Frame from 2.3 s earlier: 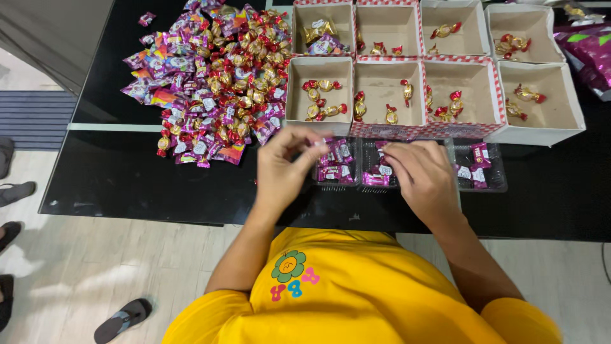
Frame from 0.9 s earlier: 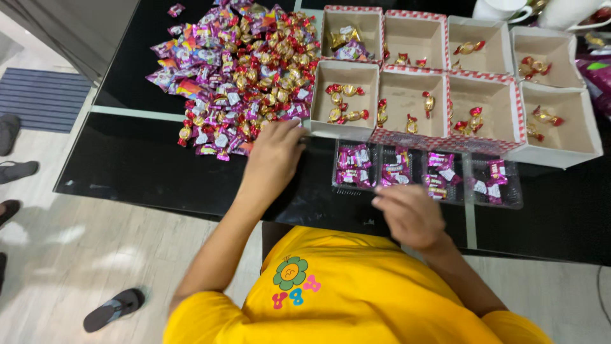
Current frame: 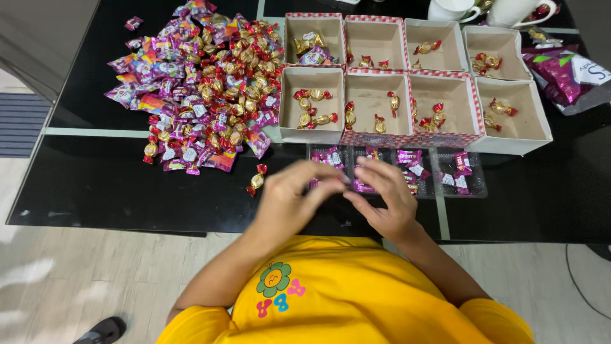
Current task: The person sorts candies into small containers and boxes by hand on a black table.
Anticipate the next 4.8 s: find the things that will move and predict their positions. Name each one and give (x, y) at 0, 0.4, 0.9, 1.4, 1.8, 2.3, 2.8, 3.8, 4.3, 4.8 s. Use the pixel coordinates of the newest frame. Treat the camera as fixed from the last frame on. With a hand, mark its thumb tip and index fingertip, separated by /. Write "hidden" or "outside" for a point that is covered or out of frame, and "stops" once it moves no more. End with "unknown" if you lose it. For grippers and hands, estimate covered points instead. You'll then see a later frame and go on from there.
gold candy with red ends: (257, 180) (257, 180) (257, 180) (257, 180) (257, 180) (257, 180) (257, 180) (257, 180) (322, 153) (378, 131)
small purple candy: (347, 182) (433, 179) (456, 165) hidden hidden hidden hidden hidden hidden hidden
purple candy packet: (258, 141) (258, 141) (258, 141) (258, 141) (250, 130) (287, 83) (316, 46) (321, 59) stops
left hand: (336, 182)/(334, 171) (333, 191)/(334, 177) (225, 170)/(213, 154) (249, 156)/(250, 122) (241, 138)/(242, 122) (225, 124)/(212, 102) (226, 125)/(212, 102) (233, 158)/(230, 136) (241, 161)/(236, 144) (261, 120)/(261, 105)
right hand: (349, 192)/(362, 173) (425, 175)/(433, 172) (463, 171)/(476, 160) (333, 180)/(319, 165) (260, 153)/(250, 140) (260, 132)/(257, 130) (323, 48)/(325, 46) (290, 180)/(278, 168) (291, 192)/(282, 184) (383, 121)/(390, 95)

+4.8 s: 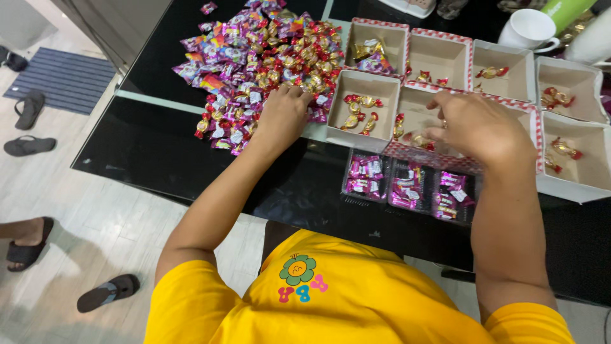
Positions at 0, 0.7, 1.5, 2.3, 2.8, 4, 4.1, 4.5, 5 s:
gold candy with red ends: hidden (401, 48) (431, 57) stops
gold candy with red ends: hidden hidden (285, 72) (276, 49) (520, 52) (514, 75) (493, 79) stops
left hand: (305, 113)/(309, 98) (397, 59)/(408, 47) (291, 83)/(283, 73) (294, 55)/(295, 48) (531, 62)/(529, 47) (301, 101)/(302, 86) (262, 108)/(259, 94) (267, 137)/(264, 121) (286, 123)/(282, 114)
right hand: (427, 131)/(439, 107) (506, 108)/(524, 71) (493, 118)/(509, 76) (486, 109)/(497, 70) (521, 83)/(535, 49) (528, 67)/(534, 51) (502, 65)/(512, 43) (319, 121)/(310, 104) (294, 128)/(290, 123)

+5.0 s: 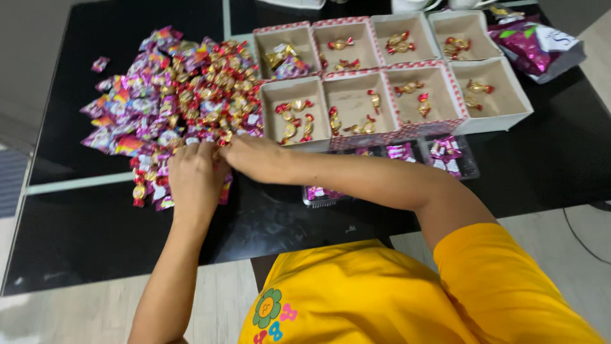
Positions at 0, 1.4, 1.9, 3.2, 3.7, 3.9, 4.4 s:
purple and orange candy packet: (224, 189) (224, 189) (224, 189) (224, 189) (211, 196) (223, 194) (234, 172)
small purple candy: hidden hidden hidden hidden (230, 156) (303, 168) (353, 184)
left hand: (223, 159)/(216, 152) (360, 111)/(375, 88) (209, 154)/(204, 132) (308, 203)/(313, 189) (214, 214)/(174, 194) (231, 216)/(199, 195) (249, 190)/(218, 163)
right hand: (235, 160)/(229, 156) (410, 201)/(418, 188) outside (213, 173)/(204, 155) (244, 162)/(239, 150) (313, 174)/(308, 162) (358, 184)/(364, 177)

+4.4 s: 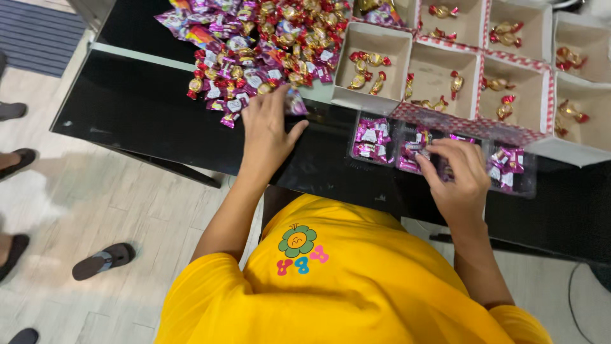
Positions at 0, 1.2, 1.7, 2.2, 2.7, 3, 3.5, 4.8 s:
purple and orange candy packet: (294, 101) (401, 11) (390, 13) stops
purple and orange candy packet: hidden hidden (263, 126) (261, 115) (339, 44) (382, 5) (399, 4) (399, 4)
small purple candy: hidden hidden hidden hidden (250, 113) (259, 119) (324, 63) (510, 156)
left hand: (304, 124)/(286, 85) outside (248, 126)/(240, 95) (238, 125)/(233, 98) (244, 121)/(234, 95) (251, 122)/(243, 96) (325, 77)/(322, 57) (409, 158)/(424, 144)
right hand: (419, 155)/(430, 150) (424, 162)/(426, 160) (323, 148)/(304, 126) (271, 144)/(262, 130) (338, 52)/(327, 26) (395, 9)/outside (332, 85)/(334, 63) (500, 152)/(511, 144)

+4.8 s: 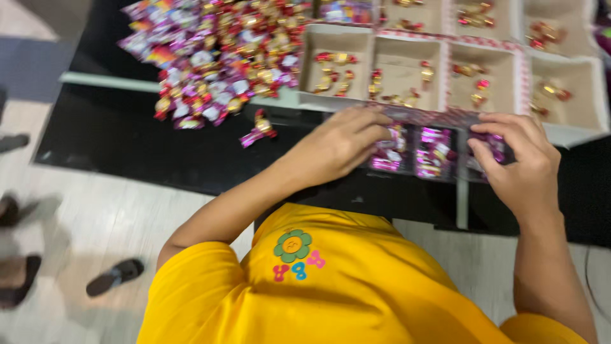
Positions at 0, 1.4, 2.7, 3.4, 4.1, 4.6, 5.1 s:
gold candy with red ends: (264, 123) (324, 78) (344, 79) stops
gold candy with red ends: hidden hidden hidden hidden (471, 69) (469, 98) (464, 100)
gold candy with red ends: hidden hidden hidden hidden (282, 78) (410, 25) (419, 21)
left hand: (374, 154)/(385, 140) (310, 88)/(311, 71) (258, 92)/(259, 77) (273, 99)/(269, 85) (289, 83)/(285, 68) (414, 31)/(414, 14) (436, 40)/outside
right hand: (469, 141)/(478, 131) (331, 127)/(324, 111) (275, 84)/(266, 68) (278, 88)/(273, 75) (479, 80)/(481, 56) (512, 95)/(513, 72) (523, 91)/(529, 72)

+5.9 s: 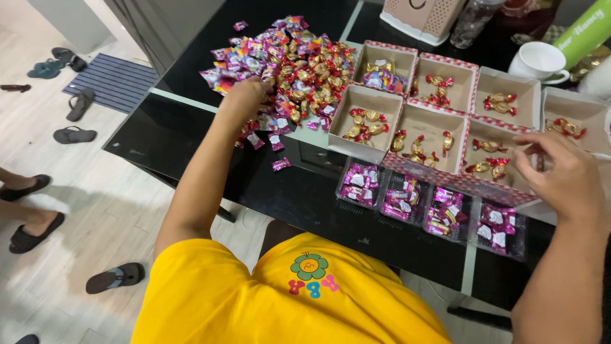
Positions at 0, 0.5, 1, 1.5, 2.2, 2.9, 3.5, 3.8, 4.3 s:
small purple candy: (281, 164) (281, 164) (281, 164) (281, 164) (281, 164) (272, 167) (343, 187) (338, 179) (328, 174)
purple candy packet: hidden (254, 93) (327, 60) (360, 70) (350, 70) stops
small purple candy: (276, 141) (276, 141) (276, 141) (276, 141) (276, 141) (276, 141) (273, 137) (303, 151) (371, 184)
left hand: (256, 101)/(271, 88) (260, 112)/(260, 94) (326, 45)/(325, 40) (369, 94)/(360, 57) (365, 221)/(369, 188) (278, 169)/(275, 160) (338, 205)/(339, 189) (330, 200)/(336, 187) (243, 151)/(230, 125)
right hand: (518, 152)/(523, 144) (475, 141)/(473, 131) (431, 163)/(425, 151) (449, 241)/(466, 205) (419, 239)/(430, 210) (301, 177)/(291, 158) (282, 160)/(275, 152) (290, 149)/(285, 145) (375, 195)/(374, 180)

